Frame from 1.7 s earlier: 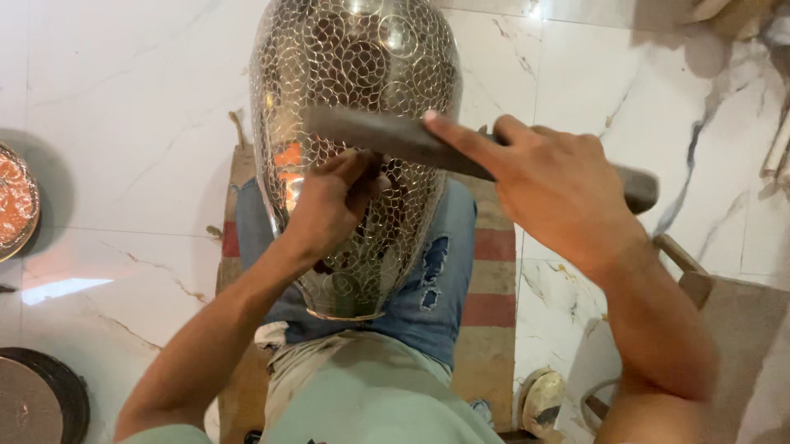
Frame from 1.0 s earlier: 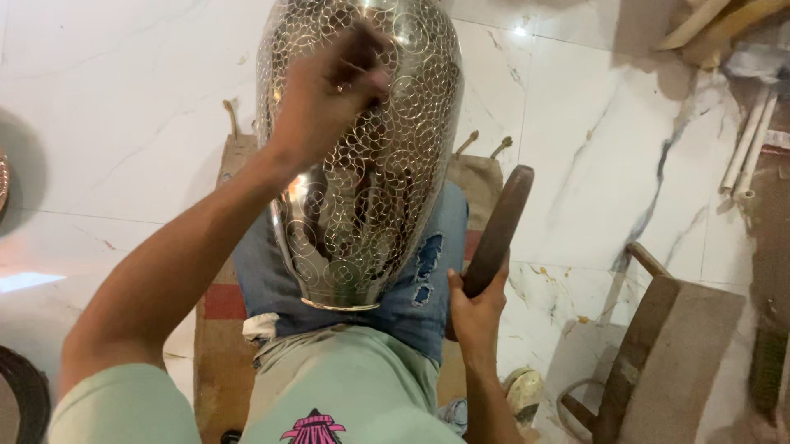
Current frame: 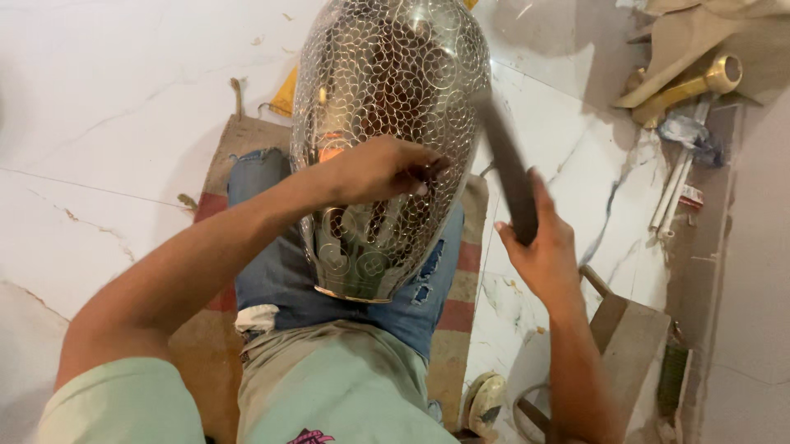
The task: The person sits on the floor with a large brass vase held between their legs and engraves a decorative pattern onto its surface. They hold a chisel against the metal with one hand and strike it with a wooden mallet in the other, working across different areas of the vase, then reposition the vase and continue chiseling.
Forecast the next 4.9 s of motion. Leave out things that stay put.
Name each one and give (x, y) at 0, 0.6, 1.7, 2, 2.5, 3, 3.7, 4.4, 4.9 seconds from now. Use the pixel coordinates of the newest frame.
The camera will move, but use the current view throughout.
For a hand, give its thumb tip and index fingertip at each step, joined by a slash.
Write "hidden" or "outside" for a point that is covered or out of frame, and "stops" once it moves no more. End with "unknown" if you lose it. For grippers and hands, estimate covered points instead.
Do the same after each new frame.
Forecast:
long dark wooden mallet stick: (516, 197) (486, 159) (398, 147) (474, 133) (492, 183) (505, 245) (485, 141) (471, 140) (498, 127)
small metal chisel: (426, 170) (372, 181) (360, 182) (381, 163) (398, 159) (441, 181) (381, 156) (348, 175) (383, 157)
left hand: (424, 192)/(437, 169) (392, 180)/(381, 162) (384, 177)/(372, 165) (398, 175)/(390, 160) (413, 182)/(418, 158) (430, 201)/(443, 188) (396, 172)/(390, 144) (379, 172)/(359, 165) (400, 168)/(395, 146)
right hand: (501, 227)/(538, 168) (487, 166)/(428, 95) (462, 172)/(387, 119) (489, 162)/(446, 79) (497, 206)/(516, 138) (470, 268)/(514, 236) (496, 158)/(478, 74) (460, 141)/(381, 85) (500, 152)/(469, 60)

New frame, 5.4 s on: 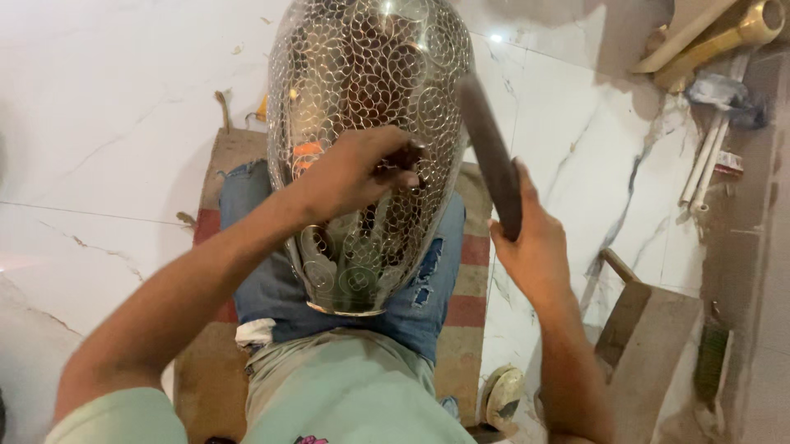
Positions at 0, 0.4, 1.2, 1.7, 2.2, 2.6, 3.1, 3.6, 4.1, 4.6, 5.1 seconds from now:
long dark wooden mallet stick: (500, 185) (522, 243) (484, 148) (477, 140) (512, 175) (486, 233) (523, 174) (474, 122) (381, 132) (554, 145) (454, 249)
small metal chisel: (401, 158) (434, 193) (365, 163) (333, 186) (398, 160) (436, 169) (421, 158) (352, 163) (346, 179) (411, 162) (444, 188)
left hand: (411, 185)/(417, 156) (416, 210)/(447, 194) (379, 170)/(366, 141) (364, 175)/(344, 166) (404, 177)/(402, 157) (423, 190)/(445, 167) (422, 182)/(437, 154) (379, 165)/(360, 146) (372, 172)/(361, 160) (416, 182)/(426, 158) (428, 198)/(441, 192)
right hand: (490, 224)/(519, 161) (471, 254)/(523, 226) (494, 153)/(425, 76) (455, 144)/(350, 75) (511, 193)/(521, 114) (462, 265)/(495, 222) (498, 203)/(547, 149) (507, 152)/(461, 84) (450, 160)/(376, 91) (518, 196)/(584, 134) (444, 279)/(473, 241)

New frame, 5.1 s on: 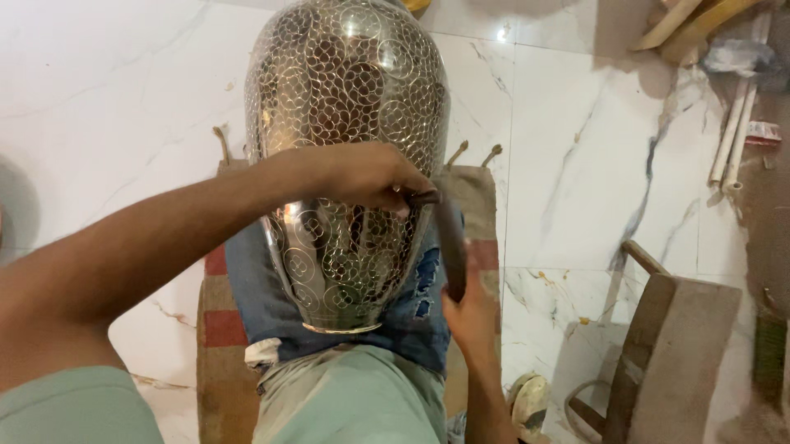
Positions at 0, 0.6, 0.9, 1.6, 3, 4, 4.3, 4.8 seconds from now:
long dark wooden mallet stick: (453, 257) (487, 186) (482, 151) (479, 146) (360, 136) (376, 117) (475, 193) (484, 212)
small metal chisel: (422, 199) (393, 171) (328, 185) (369, 166) (308, 189) (330, 174) (380, 178) (331, 155)
left hand: (407, 210)/(421, 203) (393, 188)/(403, 167) (359, 182)/(338, 169) (380, 179)/(376, 154) (333, 191)/(319, 176) (347, 186)/(342, 167) (378, 200)/(390, 179) (358, 164)/(340, 136)
right hand: (446, 287)/(471, 246) (494, 212)/(498, 157) (500, 177)/(457, 109) (501, 174)/(459, 109) (406, 151)/(295, 115) (461, 151)/(374, 105) (477, 220)/(479, 157) (455, 240)/(492, 192)

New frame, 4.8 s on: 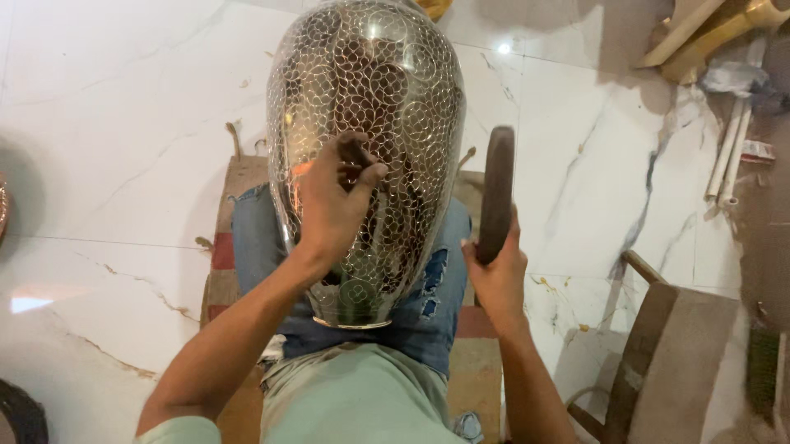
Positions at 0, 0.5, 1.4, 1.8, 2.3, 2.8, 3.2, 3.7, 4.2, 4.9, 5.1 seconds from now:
long dark wooden mallet stick: (494, 216) (430, 87) (528, 171) (526, 240) (504, 234) (471, 243) (523, 240) (507, 162) (474, 137) (508, 120) (495, 137)
small metal chisel: (354, 155) (347, 165) (414, 167) (430, 200) (426, 195) (438, 194) (436, 191) (403, 159) (345, 163) (375, 145) (406, 154)
left hand: (379, 165)/(363, 138) (374, 168)/(354, 152) (413, 188)/(429, 158) (413, 215)/(435, 203) (410, 214)/(425, 202) (417, 205)/(436, 201) (418, 206)/(439, 197) (404, 181)/(408, 165) (372, 164)/(348, 149) (390, 159)/(387, 143) (409, 174)/(418, 154)
right hand: (465, 242)/(502, 197) (476, 144)/(431, 71) (497, 213)/(523, 162) (462, 253)/(506, 227) (460, 256)/(492, 231) (459, 264)/(485, 231) (468, 248)/(517, 220) (499, 204)/(519, 143) (496, 161)/(448, 102) (505, 135)/(463, 67) (499, 184)/(506, 117)

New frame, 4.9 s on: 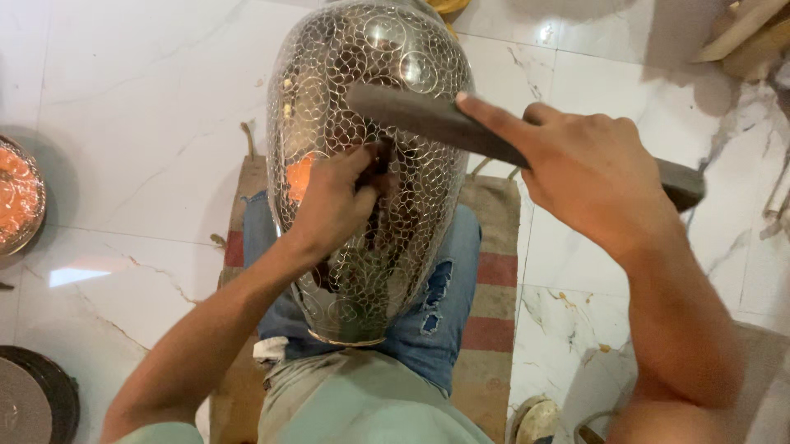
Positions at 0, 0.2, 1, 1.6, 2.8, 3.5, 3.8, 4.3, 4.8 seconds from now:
long dark wooden mallet stick: (516, 142) (506, 154) (563, 253) (499, 181) (442, 110) (475, 145) (493, 210) (465, 243) (458, 273)
small metal chisel: (374, 160) (406, 171) (437, 203) (409, 165) (369, 155) (332, 139) (237, 222) (246, 283) (244, 299)
left hand: (389, 176)/(387, 158) (408, 193)/(419, 171) (422, 220)/(439, 212) (410, 188)/(416, 160) (389, 174)/(384, 148) (364, 155)/(361, 127) (250, 214)/(241, 206) (258, 265)/(260, 258) (250, 278)/(251, 273)
right hand: (513, 157)/(464, 82) (509, 205)/(518, 134) (493, 257)/(562, 234) (504, 207)/(517, 141) (470, 149)/(438, 56) (500, 187)/(481, 116) (481, 242)/(510, 196) (448, 274)/(473, 247) (469, 282)/(476, 268)

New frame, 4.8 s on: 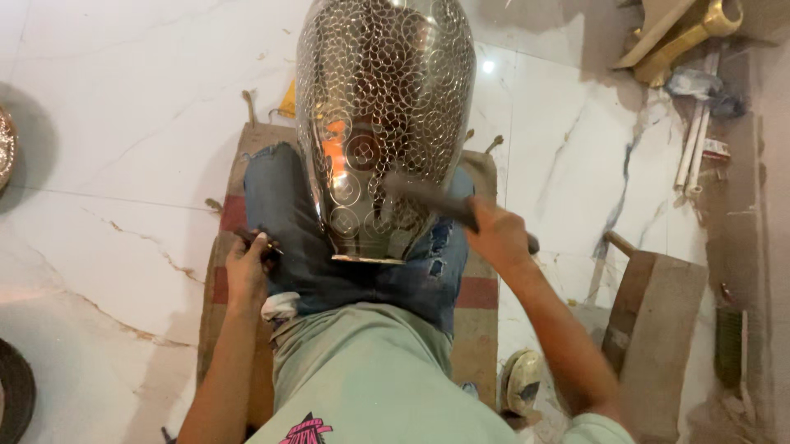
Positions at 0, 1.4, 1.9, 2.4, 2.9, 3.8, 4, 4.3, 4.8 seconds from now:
long dark wooden mallet stick: (459, 212) (471, 221) (490, 230) (491, 278) (517, 260) (472, 240) (481, 261) (466, 263) (459, 230)
small metal chisel: (255, 244) (390, 216) (416, 220) (430, 250) (423, 222) (404, 220) (423, 232) (418, 226) (397, 218)
left hand: (264, 222)/(262, 220) (400, 230)/(399, 208) (410, 238)/(428, 217) (406, 259)/(434, 253) (416, 239)/(439, 216) (399, 237)/(413, 215) (419, 247)/(441, 227) (410, 242)/(436, 221) (393, 234)/(409, 212)
right hand: (469, 220)/(475, 205) (468, 261)/(495, 212) (478, 276)/(489, 231) (435, 298)/(452, 290) (462, 282)/(512, 253) (480, 269)/(506, 225) (464, 293)/(491, 254) (449, 295)/(481, 255) (467, 272)/(495, 223)

